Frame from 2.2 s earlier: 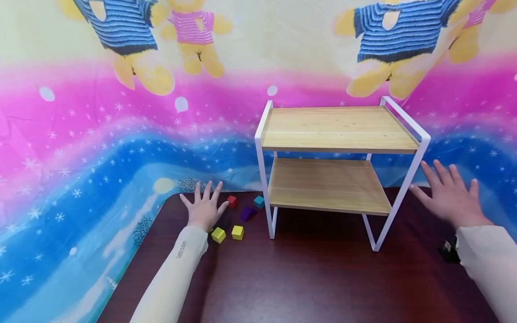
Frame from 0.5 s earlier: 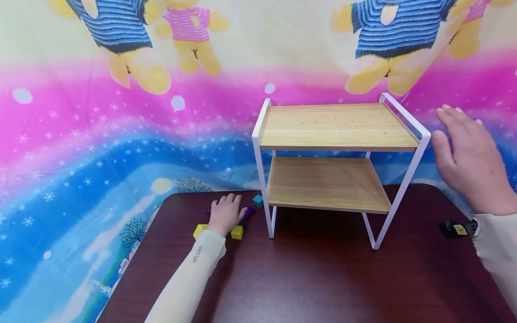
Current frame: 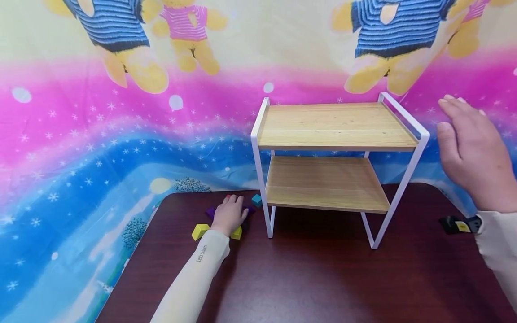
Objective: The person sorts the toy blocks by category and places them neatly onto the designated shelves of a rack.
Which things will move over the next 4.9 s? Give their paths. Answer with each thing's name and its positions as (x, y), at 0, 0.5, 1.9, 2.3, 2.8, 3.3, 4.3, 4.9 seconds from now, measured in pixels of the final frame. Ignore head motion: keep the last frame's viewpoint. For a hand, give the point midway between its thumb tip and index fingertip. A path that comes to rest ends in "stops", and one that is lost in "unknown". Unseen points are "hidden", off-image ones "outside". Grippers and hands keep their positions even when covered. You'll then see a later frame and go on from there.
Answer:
right hand: (447, 110) (426, 111) (411, 119) (410, 120) unknown

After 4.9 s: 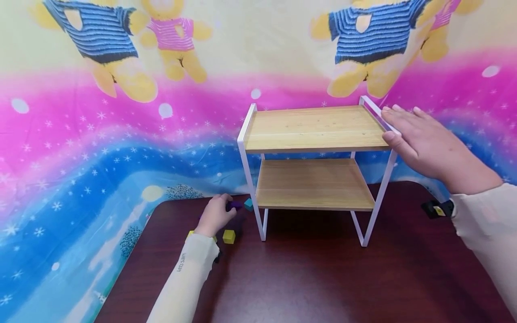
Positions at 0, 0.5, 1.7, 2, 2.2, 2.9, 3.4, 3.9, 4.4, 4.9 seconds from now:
purple triangular block: (235, 205) (233, 201) (226, 193) (226, 193) (226, 193) (228, 192) (232, 192) (236, 192) (241, 190) (246, 188)
left hand: (236, 206) (233, 201) (229, 193) (230, 192) (231, 193) (233, 193) (236, 193) (241, 193) (247, 190) (251, 189)

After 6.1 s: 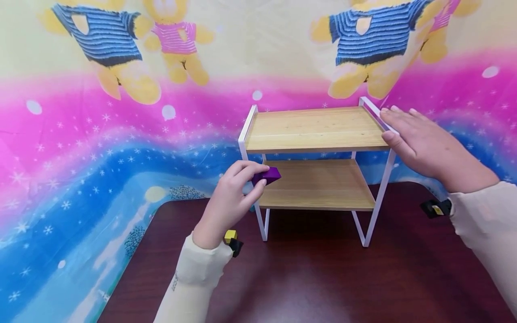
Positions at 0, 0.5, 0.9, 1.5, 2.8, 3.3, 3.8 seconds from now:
purple triangular block: (268, 175) (277, 167) (285, 155) (294, 144) (321, 129) (336, 129) (342, 130)
left hand: (269, 177) (278, 168) (287, 156) (296, 144) (323, 129) (337, 127) (346, 127)

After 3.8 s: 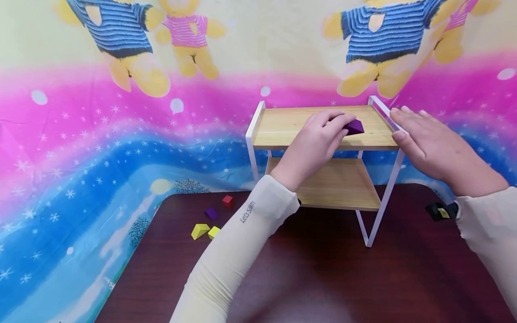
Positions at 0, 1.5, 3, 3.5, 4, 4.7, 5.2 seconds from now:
purple triangular block: (352, 127) (374, 133) stops
left hand: (356, 124) (380, 128) (379, 132) (371, 144) (356, 159) (327, 179) (298, 183)

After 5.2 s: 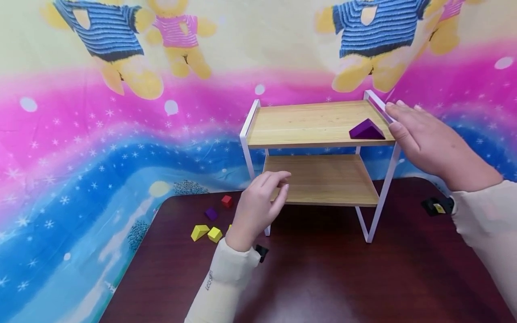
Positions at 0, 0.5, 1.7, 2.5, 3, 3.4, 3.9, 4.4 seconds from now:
left hand: (293, 181) (274, 188) (237, 203) (219, 208) (209, 214) (205, 219) (202, 224) (203, 225)

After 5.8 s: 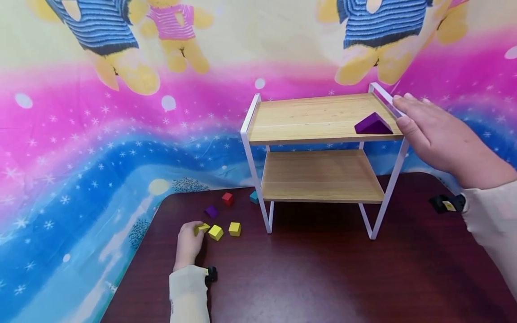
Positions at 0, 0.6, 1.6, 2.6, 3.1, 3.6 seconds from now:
yellow triangular block: (202, 229) (200, 228) (204, 221) (210, 217) (212, 213) (216, 212)
left hand: (203, 228) (202, 227) (207, 220) (216, 215) (217, 213) (221, 212)

